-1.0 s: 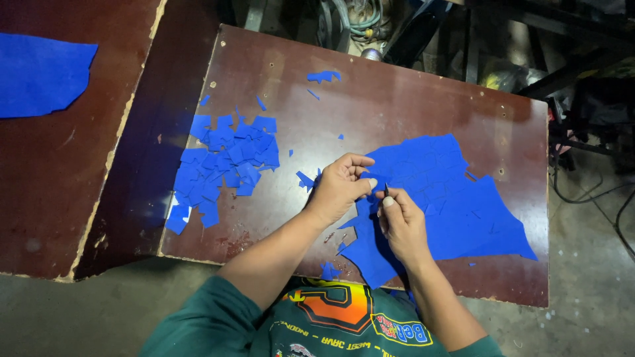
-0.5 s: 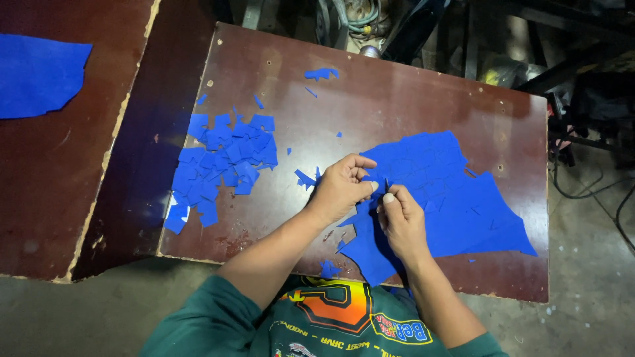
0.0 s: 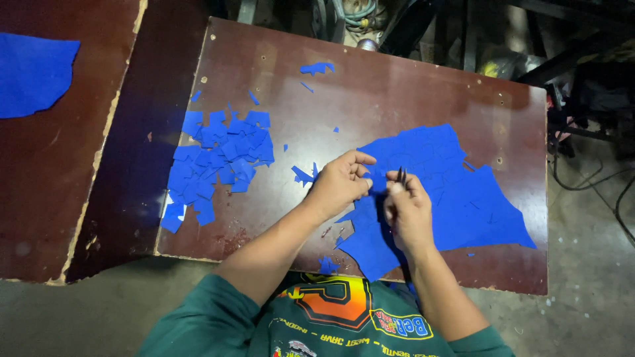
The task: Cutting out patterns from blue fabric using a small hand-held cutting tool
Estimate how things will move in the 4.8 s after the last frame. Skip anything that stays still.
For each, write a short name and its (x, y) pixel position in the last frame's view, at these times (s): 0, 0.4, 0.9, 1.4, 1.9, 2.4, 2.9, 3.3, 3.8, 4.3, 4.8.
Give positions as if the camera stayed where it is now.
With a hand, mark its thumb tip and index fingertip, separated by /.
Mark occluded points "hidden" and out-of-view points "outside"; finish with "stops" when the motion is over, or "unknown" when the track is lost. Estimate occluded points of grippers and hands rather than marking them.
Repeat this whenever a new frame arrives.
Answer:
small black thread snips: (401, 182) (409, 188) (388, 186) (385, 186) (388, 187) (382, 187) (383, 186) (383, 185) (382, 186) (382, 185) (396, 189)
left hand: (367, 183)/(373, 163) (377, 188)/(376, 181) stops
right hand: (394, 186)/(390, 178) (392, 185)/(399, 180) (392, 186)/(378, 178) (389, 186)/(374, 184) (395, 186)/(380, 185) (387, 186)/(372, 187) (388, 186)/(373, 187) (387, 185)/(371, 189) (387, 186)/(372, 188) (388, 186)/(372, 187) (403, 180)/(386, 178)

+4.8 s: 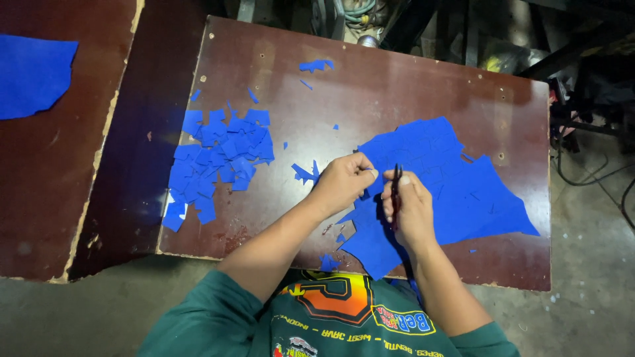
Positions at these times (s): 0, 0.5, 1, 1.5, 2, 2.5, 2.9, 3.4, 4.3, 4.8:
small black thread snips: (396, 185) (401, 183) (404, 185) (401, 184) (400, 185) (393, 187) (382, 187) (383, 185) (383, 184) (396, 187)
small blue fabric piece: (376, 181) (378, 178) (379, 180) (361, 153) (361, 160) (375, 184) (377, 180) (380, 181) (379, 181) (372, 174)
left hand: (369, 176)/(374, 178) (372, 184)/(377, 163) (377, 175)/(378, 177) (348, 140)/(362, 150) (360, 161)/(363, 158) (370, 181)/(375, 185) (373, 176)/(375, 184) (376, 175)/(377, 183) (375, 176)/(376, 182) (364, 174)/(372, 168)
right hand: (403, 177)/(386, 175) (383, 186)/(389, 177) (384, 188)/(393, 180) (387, 185)/(390, 177) (387, 187)/(388, 178) (396, 184)/(383, 176) (387, 183)/(370, 180) (389, 182)/(373, 183) (388, 182)/(374, 183) (403, 179)/(387, 175)

